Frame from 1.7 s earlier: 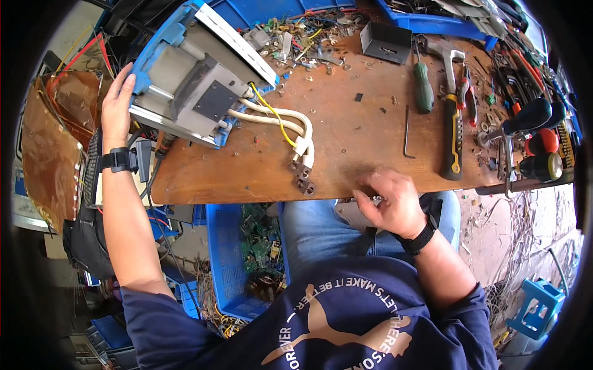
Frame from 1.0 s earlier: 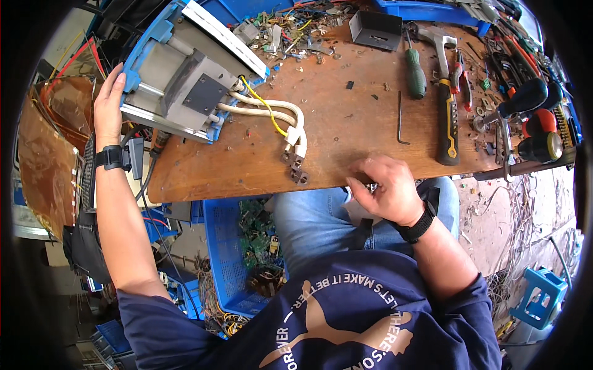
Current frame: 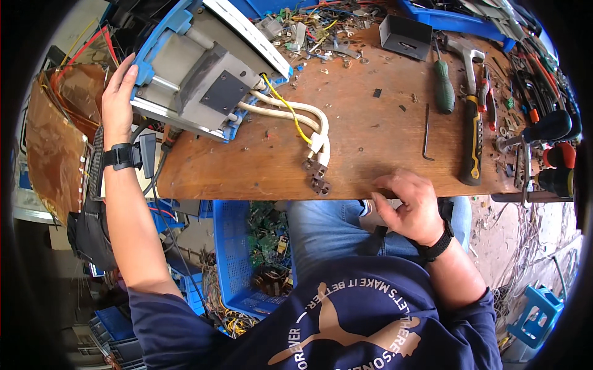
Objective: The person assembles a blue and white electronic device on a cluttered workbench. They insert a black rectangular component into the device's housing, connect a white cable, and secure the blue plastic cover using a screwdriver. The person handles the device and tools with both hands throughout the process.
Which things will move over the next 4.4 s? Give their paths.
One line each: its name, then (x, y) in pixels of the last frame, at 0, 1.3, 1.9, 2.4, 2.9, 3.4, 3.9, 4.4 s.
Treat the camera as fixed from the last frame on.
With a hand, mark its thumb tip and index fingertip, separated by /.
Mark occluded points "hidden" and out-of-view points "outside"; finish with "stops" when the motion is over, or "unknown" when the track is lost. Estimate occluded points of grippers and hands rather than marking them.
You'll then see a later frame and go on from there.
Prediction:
blue and grey electronic device with attached cables: hidden (205, 67) (200, 65) (194, 65) (194, 66) (191, 64) stops
right hand: (376, 197)/(381, 188) (379, 197)/(383, 188) (349, 195)/(344, 157) (215, 115)/(226, 41) (232, 104)/(241, 39) (229, 98)/(237, 31) (230, 102)/(234, 36) (239, 99)/(246, 24)

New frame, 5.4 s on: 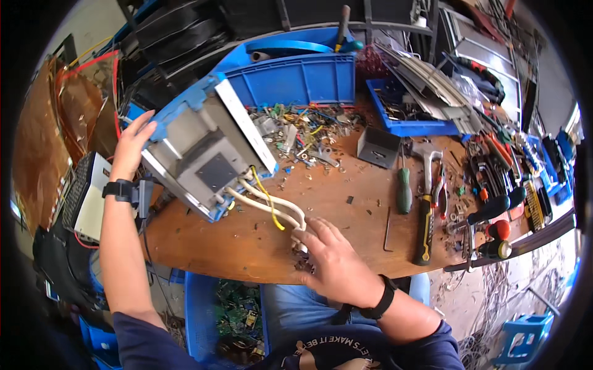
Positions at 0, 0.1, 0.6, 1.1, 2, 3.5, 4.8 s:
blue and grey electronic device with attached cables: (202, 148) (201, 145) (188, 143) (179, 146) (192, 148) (167, 146) (178, 149)
left hand: (153, 123)/(154, 114) (150, 119)/(152, 112) (134, 111)/(141, 109) (127, 112)/(134, 111) (134, 118)/(138, 115) (118, 107)/(124, 108) (127, 109)/(130, 108)
right hand: (298, 271)/(299, 226) (315, 289)/(315, 248) (347, 290)/(355, 273) (355, 285)/(354, 275) (356, 277)/(356, 265) (358, 276)/(356, 267) (352, 289)/(359, 274)

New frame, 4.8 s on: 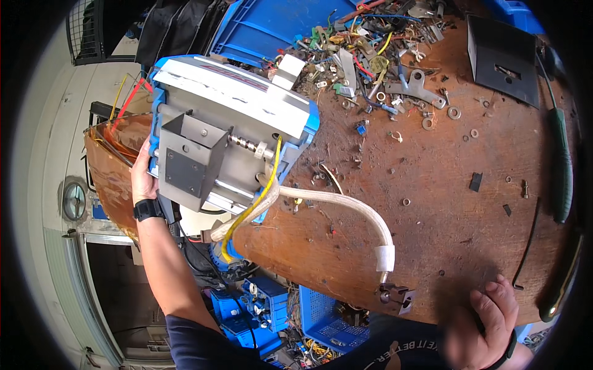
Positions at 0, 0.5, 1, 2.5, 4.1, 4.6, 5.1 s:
blue and grey electronic device with attached cables: (227, 139) (228, 136) (232, 138) (215, 154) (200, 179) hidden hidden
left hand: (144, 145)/(152, 136) (145, 146)/(155, 134) (147, 149)/(157, 135) (159, 167)/(158, 147) (155, 174)/(168, 159) unknown
right hand: (448, 334)/(465, 315) (456, 325)/(462, 310) (457, 323)/(462, 310) (471, 304)/(474, 293) (481, 299)/(519, 254) (477, 310)/(525, 255) unknown

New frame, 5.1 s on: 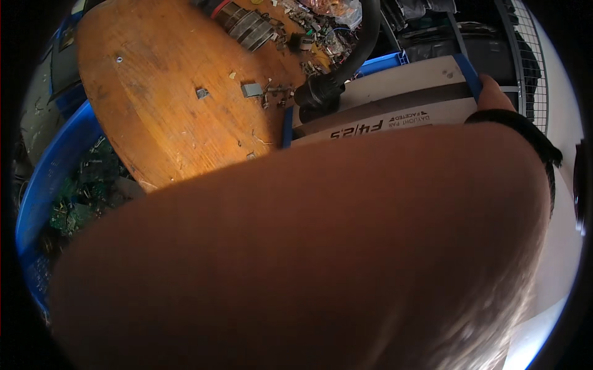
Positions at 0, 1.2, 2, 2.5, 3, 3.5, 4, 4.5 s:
blue and grey electronic device with attached cables: hidden hidden hidden hidden (427, 76) (446, 191) (439, 181) (434, 180)

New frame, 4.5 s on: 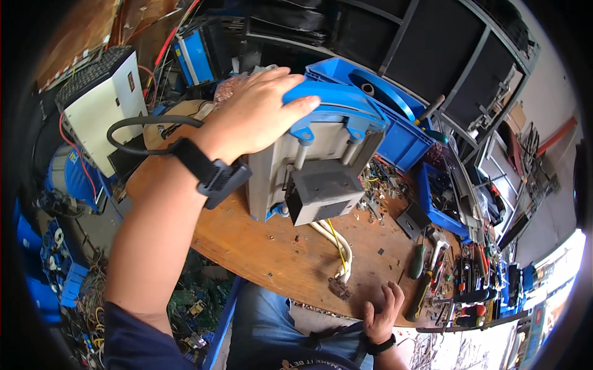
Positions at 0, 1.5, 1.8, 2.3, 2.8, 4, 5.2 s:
blue and grey electronic device with attached cables: (313, 153) (322, 143) (325, 144) (324, 147) (318, 146) (340, 186) (323, 162)
left hand: (309, 101)/(295, 77) (324, 103)/(306, 86) (330, 102)/(310, 93) (334, 107)/(315, 91) (330, 117)/(316, 99) (325, 241)/(346, 181) (274, 123)/(288, 94)
right hand: (365, 305)/(384, 287) (362, 158)/(366, 151) (361, 161)/(372, 157) (367, 169)/(373, 163) (413, 121)/(416, 114) (411, 184)/(421, 152) (366, 319)/(390, 281)

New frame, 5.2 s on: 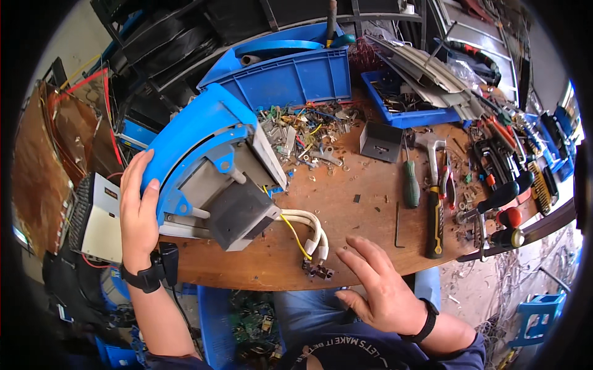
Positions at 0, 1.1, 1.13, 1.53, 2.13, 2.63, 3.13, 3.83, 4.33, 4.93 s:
left hand: (151, 184)/(148, 155) (152, 150)/(154, 133) (153, 149)/(156, 132) (156, 143)/(160, 127) (152, 142)/(158, 126) (155, 145)/(160, 130) (155, 147)/(157, 131) (154, 149)/(157, 132) (154, 148)/(156, 133) (163, 155)/(159, 138)
right hand: (337, 296)/(338, 246) (369, 273)/(375, 250) (370, 272)/(375, 249) (375, 265)/(379, 244) (375, 265)/(379, 244) (373, 266)/(379, 245) stops

